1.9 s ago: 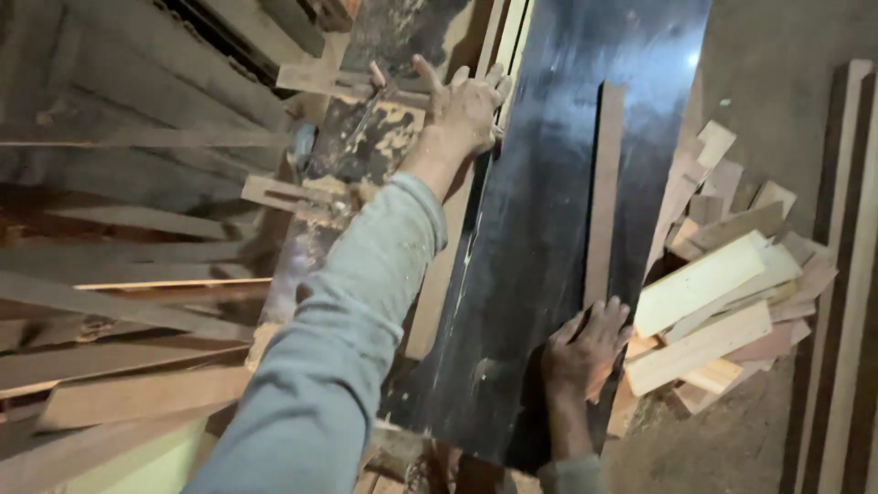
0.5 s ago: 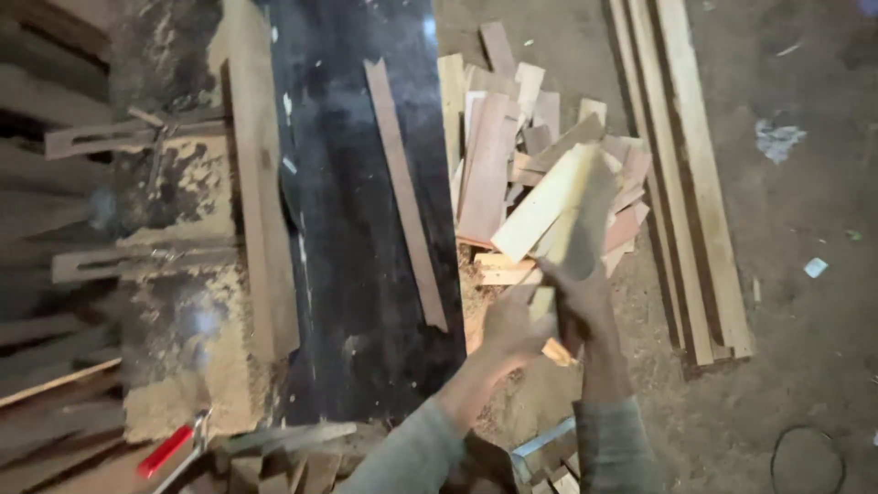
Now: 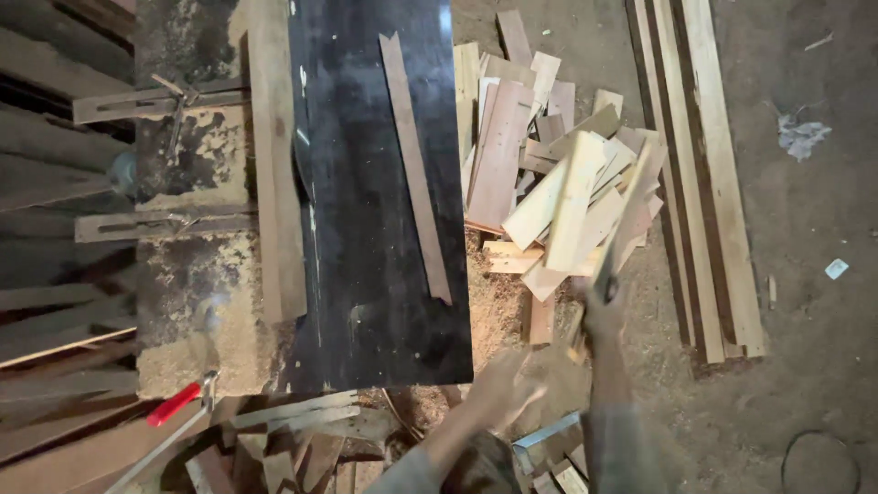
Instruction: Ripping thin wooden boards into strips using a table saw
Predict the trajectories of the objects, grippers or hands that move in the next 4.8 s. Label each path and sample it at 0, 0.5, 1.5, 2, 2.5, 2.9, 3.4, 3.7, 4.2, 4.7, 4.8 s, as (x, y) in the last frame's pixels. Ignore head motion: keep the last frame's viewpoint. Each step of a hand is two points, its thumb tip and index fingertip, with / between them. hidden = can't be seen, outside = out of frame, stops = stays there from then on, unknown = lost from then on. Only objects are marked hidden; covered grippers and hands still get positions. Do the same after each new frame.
thin dark-faced wooden strip: (620, 236) (447, 468) hidden hidden hidden hidden hidden hidden hidden hidden hidden
thick reddish-brown wooden board: (540, 316) (540, 316) (540, 316) (541, 303) (580, 431) outside outside outside (374, 404) (308, 340) (307, 335)
left hand: (544, 386)/(534, 346) outside/(391, 491) (472, 416)/(465, 414) (475, 430)/(470, 412) (523, 473)/(515, 461) outside outside outside outside (329, 445)/(320, 435) (316, 442)/(310, 437)
right hand: (567, 279)/(593, 279) outside (527, 331)/(545, 322) (524, 322)/(554, 311) (604, 458)/(594, 472) outside outside outside (337, 439)/(379, 379) (271, 350)/(333, 297) (293, 331)/(337, 293)

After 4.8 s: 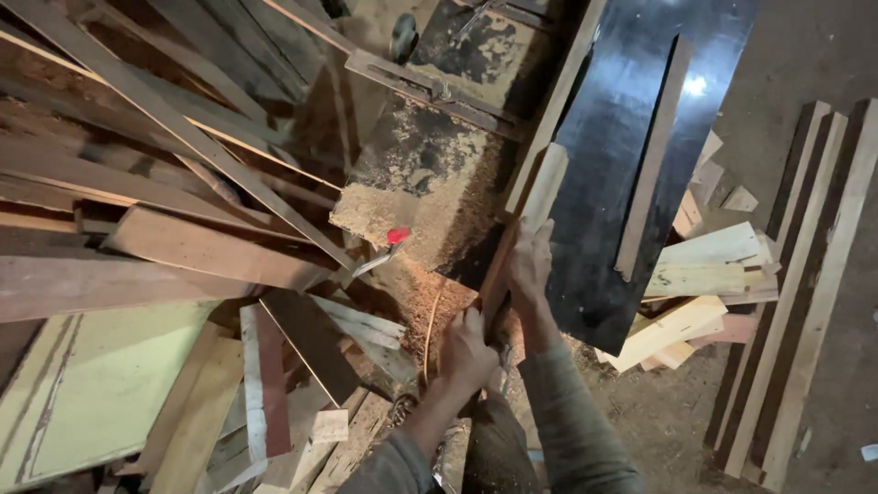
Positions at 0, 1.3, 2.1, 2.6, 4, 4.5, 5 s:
thick reddish-brown wooden board: (519, 240) (532, 212) (537, 203) (538, 197) (549, 166) (549, 152) (562, 138)
left hand: (484, 332)/(477, 325) (459, 354)/(503, 315) (475, 334)/(488, 324) (470, 327)/(504, 296) (492, 282)/(509, 260) (495, 279)/(508, 261) (490, 266)/(506, 251)
right hand: (513, 230)/(553, 221) (554, 172)/(569, 176) (559, 156)/(574, 161) (562, 146)/(571, 153) (567, 117)/(572, 131) (537, 161)/(569, 165) (541, 149)/(571, 158)

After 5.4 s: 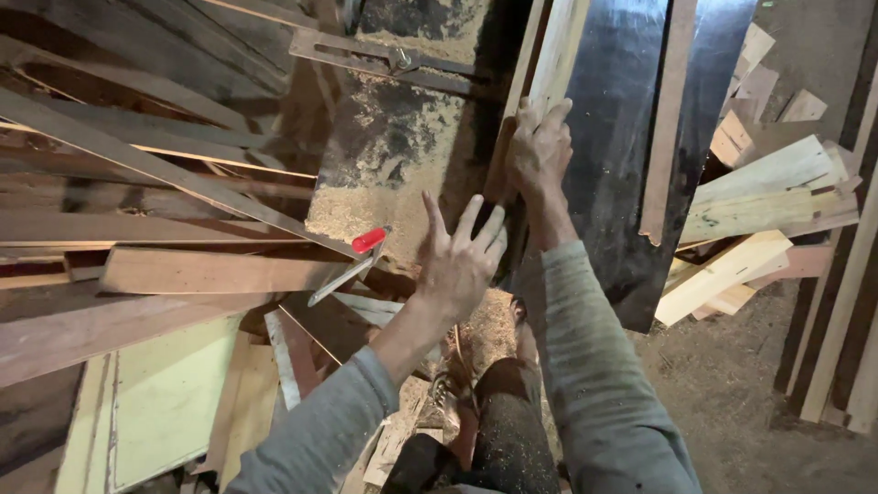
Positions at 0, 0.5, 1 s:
thick reddish-brown wooden board: (543, 93) (547, 86) (548, 76)
left hand: (490, 253)/(502, 235) (495, 241)/(508, 216) (500, 231)/(513, 205)
right hand: (528, 103)/(569, 105) (532, 93)/(572, 95) (535, 77)/(573, 80)

